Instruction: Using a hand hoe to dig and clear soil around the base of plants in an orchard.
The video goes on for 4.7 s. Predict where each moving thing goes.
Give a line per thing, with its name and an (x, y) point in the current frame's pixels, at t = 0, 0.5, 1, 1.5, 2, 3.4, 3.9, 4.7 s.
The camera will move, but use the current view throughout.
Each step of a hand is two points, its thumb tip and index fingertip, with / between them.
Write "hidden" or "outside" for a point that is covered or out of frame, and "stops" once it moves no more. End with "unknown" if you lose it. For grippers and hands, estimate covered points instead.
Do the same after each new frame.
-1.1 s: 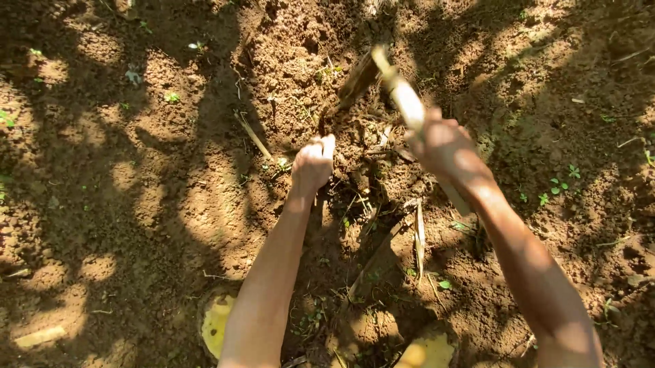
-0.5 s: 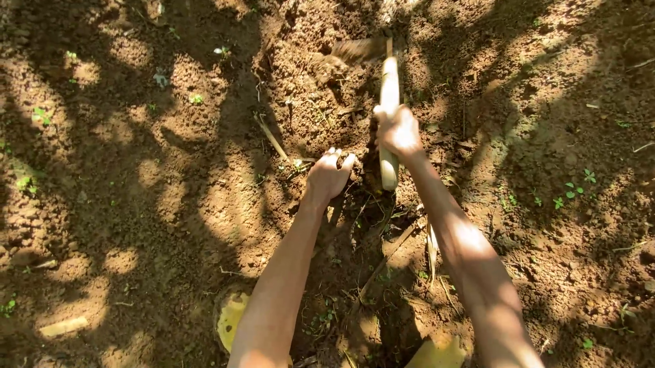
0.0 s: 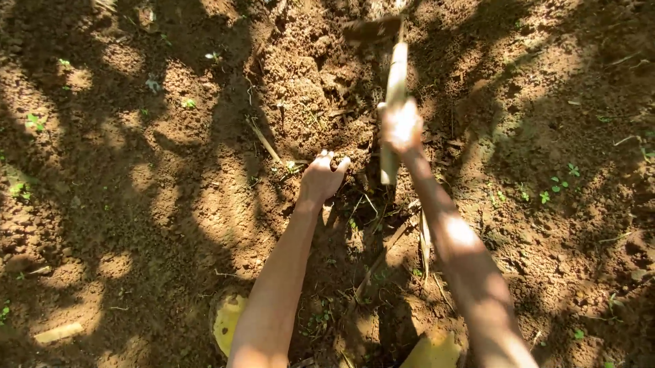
hand hoe with pale wooden handle: (396, 82) (418, 107) (409, 139) (406, 117) (352, 116) (379, 133) (383, 131) (437, 133)
left hand: (356, 161)/(338, 158) (360, 180)/(345, 166) (356, 171)/(336, 163) (356, 172)/(335, 163) (341, 188)/(331, 176) (315, 218)/(318, 211) (350, 194)/(334, 177) (344, 178)/(339, 169)
right hand: (413, 121)/(403, 108) (412, 147)/(414, 133) (413, 173)/(414, 159) (378, 133)/(386, 130) (342, 135)/(353, 137) (407, 160)/(392, 152) (403, 167)/(397, 166) (430, 170)/(438, 162)

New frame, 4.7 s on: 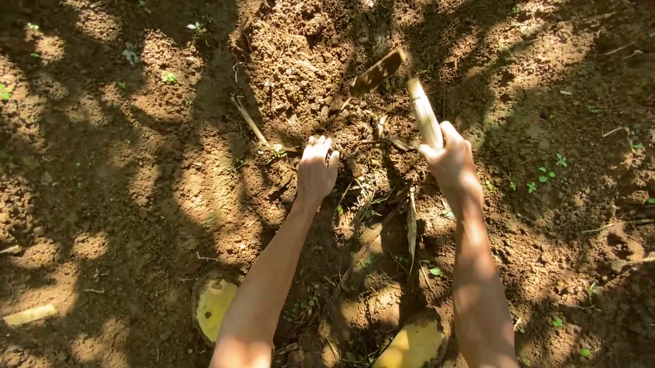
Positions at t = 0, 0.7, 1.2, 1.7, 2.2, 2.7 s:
hand hoe with pale wooden handle: (425, 114) (399, 170) (444, 102) (403, 150) (416, 179) (432, 102)
left hand: (330, 162)/(326, 152) (337, 127)/(330, 121) (356, 153)/(350, 161) (362, 134)/(352, 136) (369, 126)/(367, 124) (379, 142)/(374, 134)
right hand: (417, 153)/(425, 145) (390, 195)/(406, 204) (424, 116)/(424, 116) (390, 174)/(396, 172) (402, 201)/(417, 205) (416, 124)/(418, 124)

